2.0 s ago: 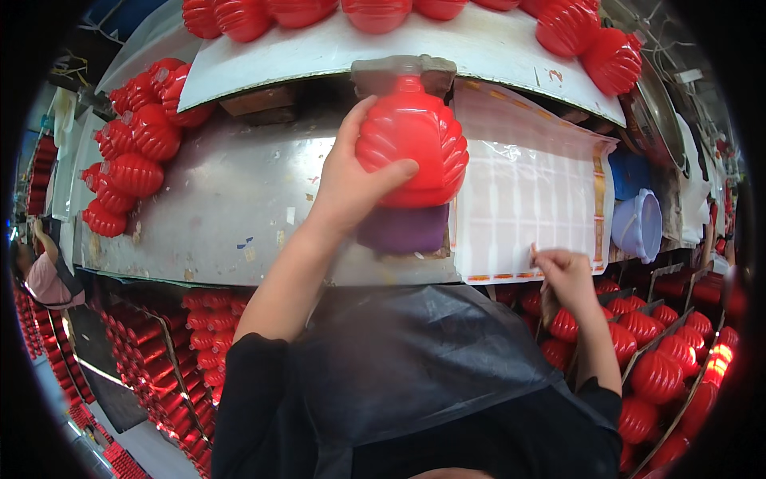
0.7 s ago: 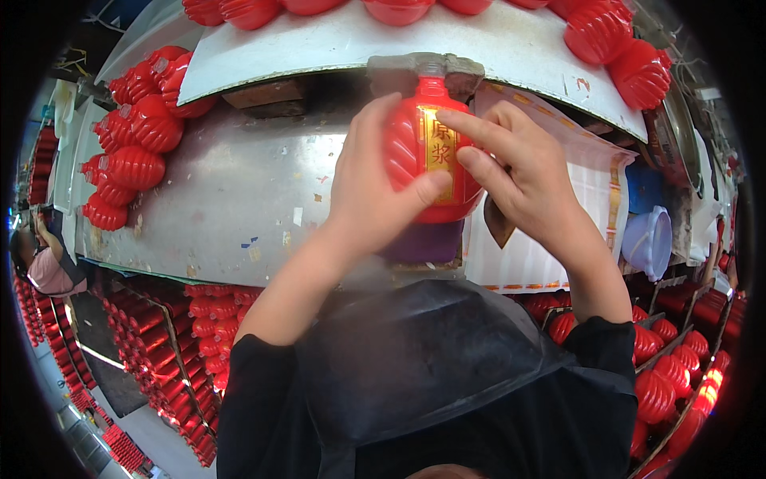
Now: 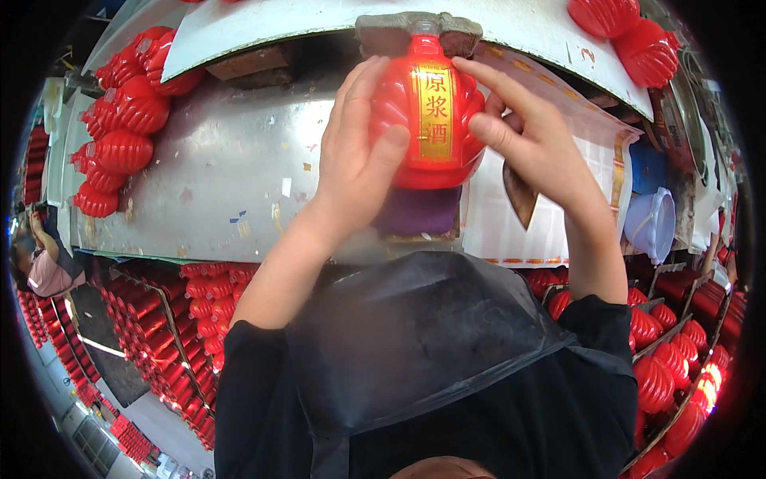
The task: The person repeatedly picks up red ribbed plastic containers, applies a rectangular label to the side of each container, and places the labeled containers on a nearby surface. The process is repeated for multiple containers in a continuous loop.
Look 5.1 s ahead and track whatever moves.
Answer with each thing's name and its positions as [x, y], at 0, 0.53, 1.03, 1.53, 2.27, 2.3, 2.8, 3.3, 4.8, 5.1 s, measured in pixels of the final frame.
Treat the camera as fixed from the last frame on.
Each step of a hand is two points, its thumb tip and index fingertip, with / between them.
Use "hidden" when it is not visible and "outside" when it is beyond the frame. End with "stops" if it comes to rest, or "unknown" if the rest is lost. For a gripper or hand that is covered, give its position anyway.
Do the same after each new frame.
brown flat scraper: [519, 189] [494, 205] [497, 199] [498, 172] [522, 116] [521, 88] [430, 150] [439, 177] [514, 126] [447, 63]
left hand: [410, 130]/[382, 66] [430, 139]/[390, 69] [424, 133]/[384, 66] [434, 131]/[379, 48] [433, 138]/[395, 50] [433, 138]/[394, 50] [395, 107]/[382, 58] [401, 106]/[384, 55] [433, 128]/[422, 67] [433, 127]/[408, 51]
right hand: [465, 125]/[455, 59] [445, 148]/[459, 66] [454, 132]/[458, 65] [453, 107]/[433, 67] [483, 61]/[460, 26] [497, 35]/[474, 12] [463, 163]/[447, 157] [454, 202]/[444, 195] [479, 56]/[466, 37] [460, 60]/[455, 30]

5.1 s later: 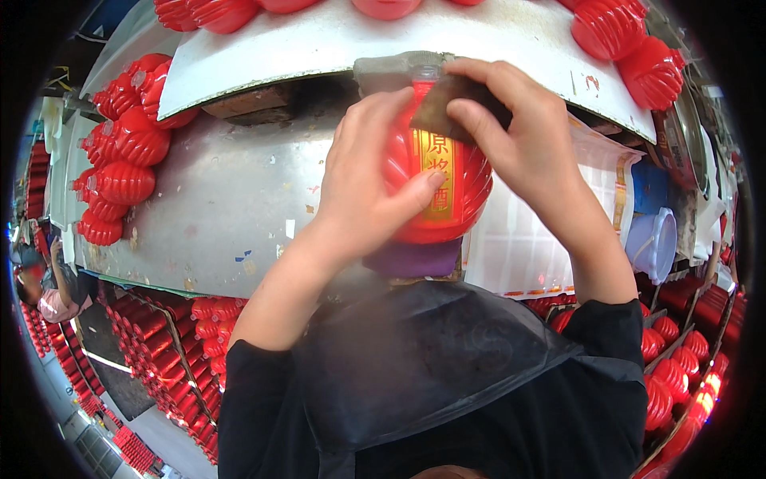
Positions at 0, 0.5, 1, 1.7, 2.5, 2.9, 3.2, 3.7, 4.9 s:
red ribbed bottle: [436, 170] [429, 171] [427, 173] [429, 216] [438, 232] [439, 225] [435, 197] [424, 178] [433, 244]
gold rectangular label: [437, 171] [438, 172] [439, 164] [446, 215] [444, 226] [444, 222] [438, 193] [429, 168] [448, 223]
brown flat scraper: [449, 110] [424, 93] [409, 270] [447, 166] [447, 166] [449, 162] [498, 118] [446, 150] [498, 193]
left hand: [434, 177]/[408, 95] [440, 153]/[399, 85] [407, 98]/[410, 98] [396, 140]/[412, 126] [453, 211]/[413, 135] [454, 195]/[412, 131] [418, 122]/[402, 108] [387, 95]/[393, 92] [433, 145]/[440, 107]
right hand: [462, 106]/[458, 73] [439, 92]/[420, 59] [436, 273]/[421, 278] [464, 162]/[457, 126] [467, 156]/[460, 119] [466, 158]/[458, 120] [493, 135]/[492, 116] [482, 165]/[476, 166] [498, 185]/[508, 157]

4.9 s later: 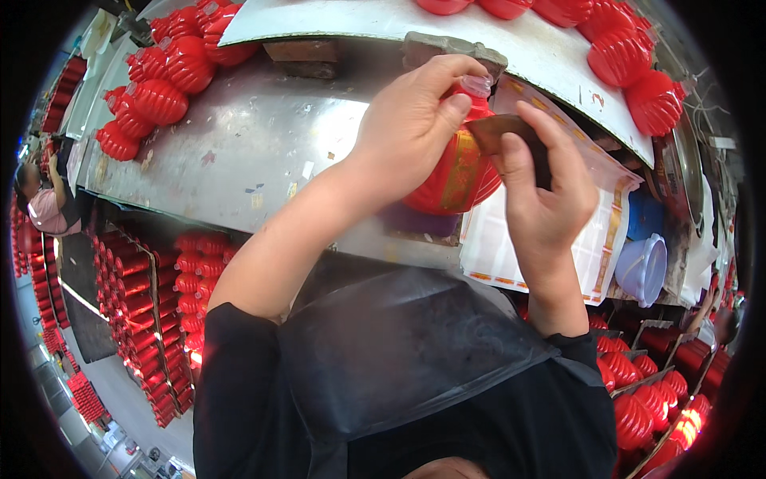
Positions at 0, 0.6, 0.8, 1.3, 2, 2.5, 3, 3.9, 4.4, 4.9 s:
red ribbed bottle: [452, 156] [441, 154] [422, 183] [232, 334] [247, 331] [250, 321] stops
gold rectangular label: [462, 165] [464, 152] [457, 178] [236, 326] hidden hidden hidden hidden hidden hidden
brown flat scraper: [507, 141] [520, 113] [545, 104] [523, 49] hidden hidden hidden hidden hidden hidden
left hand: [460, 96]/[469, 72] [486, 80]/[465, 79] [452, 116]/[437, 110] [209, 331]/[216, 339] [244, 331]/[250, 336] [247, 322]/[251, 325] [253, 323]/[249, 325] [248, 255]/[243, 251] [246, 252]/[244, 250] [245, 280]/[238, 278]
right hand: [508, 137]/[518, 110] [527, 112]/[528, 93] [555, 89]/[555, 71] [516, 24]/[504, 12] [578, 19]/[567, 20] [675, 156]/[667, 152] [629, 37]/[618, 33] [279, 216]/[282, 196] stops

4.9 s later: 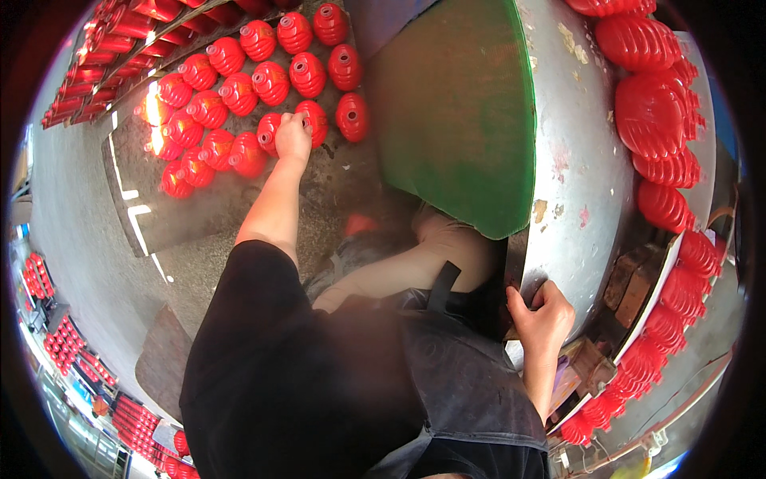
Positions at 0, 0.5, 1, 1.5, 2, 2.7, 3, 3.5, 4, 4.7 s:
brown flat scraper: hidden hidden hidden hidden hidden hidden hidden [535, 216] [546, 226] [549, 227]
left hand: [310, 127]/[305, 114] [320, 130]/[310, 111] [261, 149]/[244, 137] unknown
right hand: [513, 291]/[540, 309] [513, 286]/[539, 305] [506, 223]/[539, 208] [506, 186]/[517, 171] [507, 185]/[515, 166] [511, 183]/[518, 166] [512, 186]/[521, 174] [523, 205]/[549, 217] [526, 226]/[553, 241] [530, 228]/[556, 245]

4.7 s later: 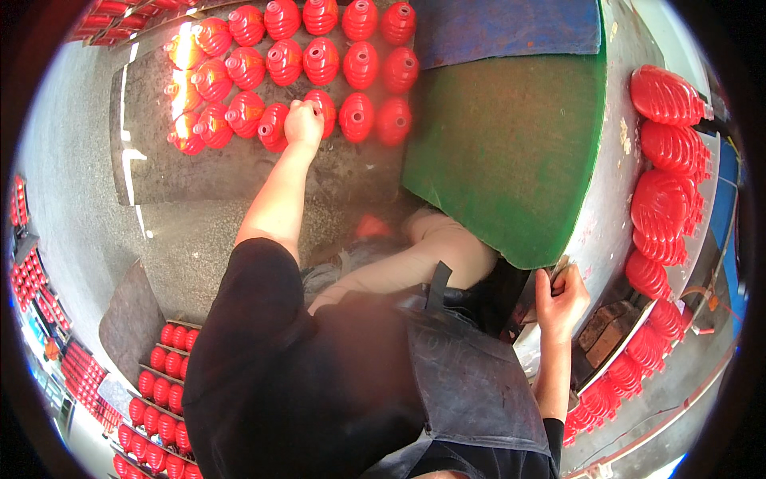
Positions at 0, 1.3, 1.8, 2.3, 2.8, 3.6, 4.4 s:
red ribbed bottle: [274, 127] [282, 111] stops
left hand: [319, 115]/[315, 108] [275, 106]/[273, 101] [279, 107]/[273, 101] [322, 119]/[318, 107] [321, 121]/[314, 103] [397, 129]/[399, 110] [392, 122]/[391, 111]

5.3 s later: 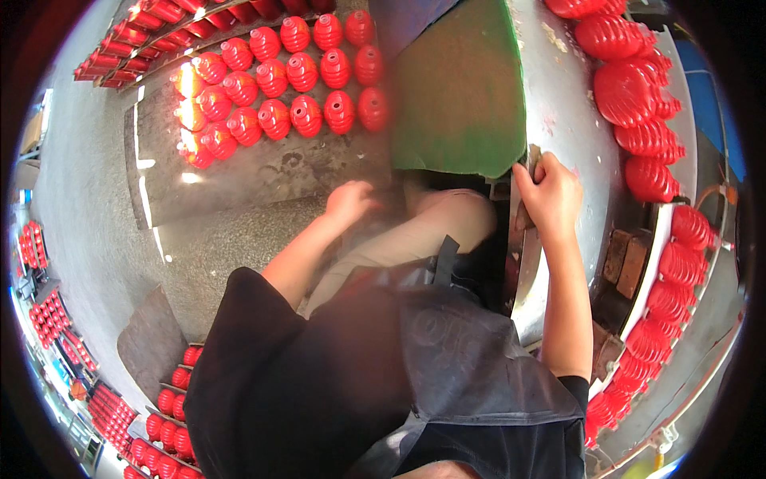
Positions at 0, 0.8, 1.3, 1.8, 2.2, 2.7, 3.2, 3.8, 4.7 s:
brown flat scraper: [530, 174] [548, 300] [546, 361] [552, 385] [535, 392] [529, 375] [443, 426] [439, 435] hidden
red ribbed bottle: [626, 92] [626, 92] [640, 132] [640, 308] [580, 369] [582, 341] [580, 341] [582, 355] [584, 365]
gold rectangular label: hidden hidden hidden hidden [490, 444] [490, 444] [490, 444] [480, 436] [604, 392]
left hand: [370, 200]/[370, 187] [652, 172]/[665, 156] [655, 133]/[654, 116] [670, 294]/[675, 281] [609, 362]/[616, 352] [595, 351]/[605, 318] [599, 335]/[601, 319] [594, 351]/[601, 324] [596, 362]/[608, 333]
right hand: [517, 167]/[542, 182] [588, 344]/[583, 341] [568, 327]/[564, 321] [575, 359]/[591, 349] [570, 376]/[578, 363] [558, 369]/[566, 359] [461, 435]/[468, 433] [458, 430]/[462, 429] [565, 388]/[582, 377]

